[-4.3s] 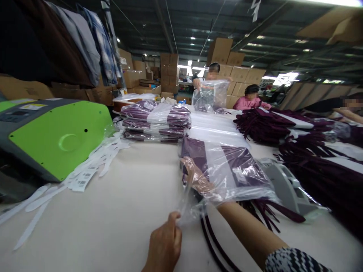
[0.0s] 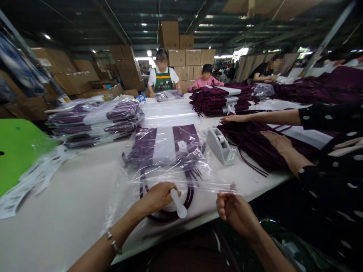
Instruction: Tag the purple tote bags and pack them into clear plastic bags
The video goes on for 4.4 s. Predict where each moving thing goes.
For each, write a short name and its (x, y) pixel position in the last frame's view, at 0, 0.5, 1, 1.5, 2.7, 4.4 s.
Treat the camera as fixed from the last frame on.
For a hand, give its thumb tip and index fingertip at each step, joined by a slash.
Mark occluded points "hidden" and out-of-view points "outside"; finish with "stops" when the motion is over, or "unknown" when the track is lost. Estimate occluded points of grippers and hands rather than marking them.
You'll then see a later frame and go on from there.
clear plastic bag: (167, 174) (159, 173) (167, 177) (163, 179) (162, 180) (165, 178)
left hand: (180, 192)/(178, 195) (186, 198)/(189, 197) (186, 181)/(185, 178) unknown
right hand: (228, 186)/(219, 196) (201, 191)/(197, 187) (196, 223)/(195, 226) (180, 208)/(179, 199) (187, 203)/(180, 204) (166, 202)/(166, 204)

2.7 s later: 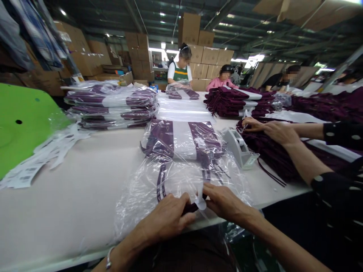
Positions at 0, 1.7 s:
left hand: (192, 216)/(190, 209) (170, 203)/(167, 187)
right hand: (208, 201)/(200, 201) (185, 197)/(185, 199)

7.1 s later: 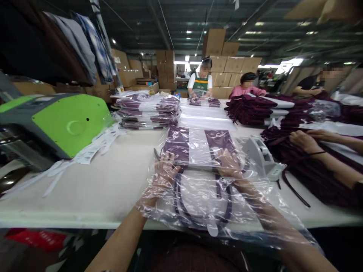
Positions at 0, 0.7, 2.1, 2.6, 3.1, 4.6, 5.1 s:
clear plastic bag: (204, 181) (203, 173) (199, 175) (203, 178) (202, 169) stops
left hand: (175, 166)/(175, 156) (167, 199)/(167, 182) (198, 217)/(199, 212) (157, 220)/(147, 202) (147, 185)/(154, 175) (133, 143)/(133, 140) (94, 154)/(88, 153)
right hand: (212, 158)/(214, 150) (190, 154)/(190, 145) (211, 177)/(209, 177) (263, 219)/(269, 201) (230, 168)/(224, 163) unknown

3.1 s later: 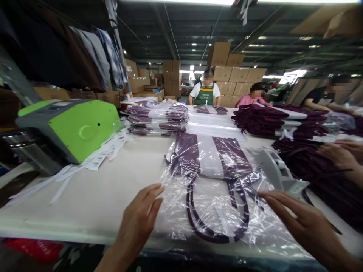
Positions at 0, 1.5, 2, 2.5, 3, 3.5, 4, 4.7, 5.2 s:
white label backing sheet: hidden hidden (101, 159) (111, 153) (172, 171) (177, 176) (176, 177) (179, 174) (181, 169)
white barcode sticker: hidden hidden hidden (112, 151) (173, 170) (178, 174) (176, 175) hidden hidden
left hand: (160, 204)/(167, 193) (143, 153)/(143, 150) (102, 163)/(96, 161) (110, 152)/(113, 155) (171, 172)/(170, 176) (177, 176)/(177, 178) (176, 176)/(171, 178) (179, 173)/(175, 164) (180, 169)/(178, 160)

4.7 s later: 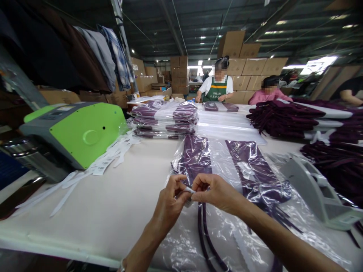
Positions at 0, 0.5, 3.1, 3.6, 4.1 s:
right hand: (194, 198)/(195, 194) (195, 190)/(198, 187) (201, 144)/(203, 144) (201, 147)/(203, 146) (200, 147)/(204, 141)

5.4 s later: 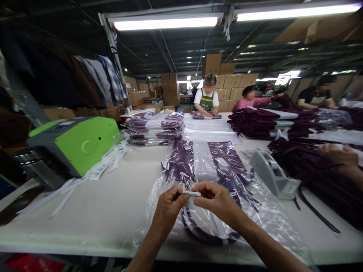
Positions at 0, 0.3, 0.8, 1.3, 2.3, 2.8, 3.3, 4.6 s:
white label backing sheet: (191, 198) (200, 200) (206, 201) (187, 206) outside hidden hidden hidden
white barcode sticker: (192, 194) (201, 194) (205, 191) (195, 177) (172, 152) hidden hidden hidden
left hand: (189, 193)/(188, 196) (196, 193)/(191, 202) (203, 190)/(197, 201) (193, 174)/(191, 178) (168, 152)/(171, 151) unknown
right hand: (194, 201)/(193, 193) (203, 201)/(202, 195) (209, 192)/(212, 193) (186, 218)/(188, 221) outside (223, 185)/(221, 179) (212, 172)/(212, 162) (210, 150)/(215, 145)

